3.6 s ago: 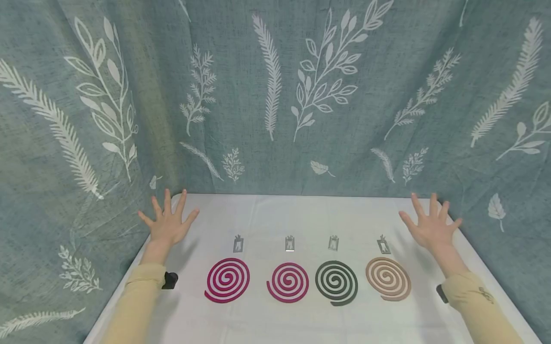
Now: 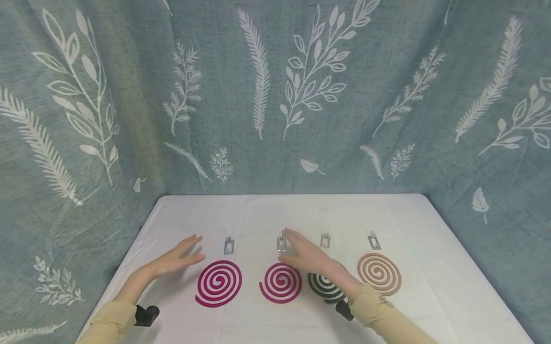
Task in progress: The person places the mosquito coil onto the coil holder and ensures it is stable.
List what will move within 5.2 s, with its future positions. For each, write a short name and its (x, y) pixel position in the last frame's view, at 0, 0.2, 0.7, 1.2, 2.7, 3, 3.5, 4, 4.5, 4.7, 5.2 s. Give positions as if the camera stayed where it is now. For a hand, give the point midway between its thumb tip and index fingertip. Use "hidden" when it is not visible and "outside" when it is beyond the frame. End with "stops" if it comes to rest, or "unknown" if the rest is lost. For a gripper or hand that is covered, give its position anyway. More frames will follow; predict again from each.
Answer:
magenta mosquito coil: (220, 283) (220, 283) (220, 283) (220, 283) (220, 282) (221, 281) (221, 280) (221, 280) (221, 277) (221, 276) (222, 269)
left hand: (196, 245) (197, 250) (198, 261) (200, 269) (200, 270) (200, 270) (198, 268) (199, 267) (197, 263) (198, 262) (197, 258)
right hand: (270, 240) (266, 245) (254, 257) (242, 265) (231, 273) (231, 272) (231, 271) (232, 271) (232, 269) (233, 269) (232, 261)

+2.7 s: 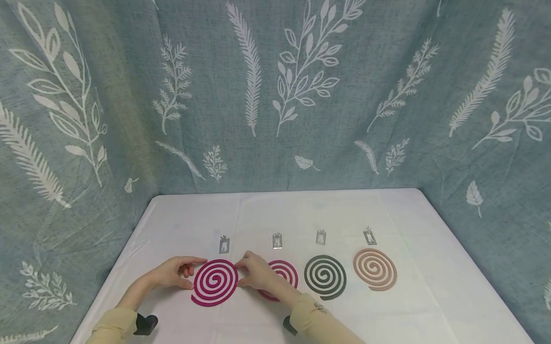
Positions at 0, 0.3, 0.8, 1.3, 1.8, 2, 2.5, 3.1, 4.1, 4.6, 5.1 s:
magenta mosquito coil: (215, 282) (216, 281) (216, 279) (216, 279) (216, 276) (216, 276) (217, 269) (219, 258) (222, 237) (224, 231) (224, 231)
left hand: (195, 270) (195, 270) (193, 268) (193, 267) (192, 263) (192, 262) (191, 258) (193, 249) (195, 236) (197, 233) (197, 231)
right hand: (226, 272) (226, 272) (227, 270) (227, 270) (227, 268) (228, 268) (227, 260) (228, 251) (235, 235) stops

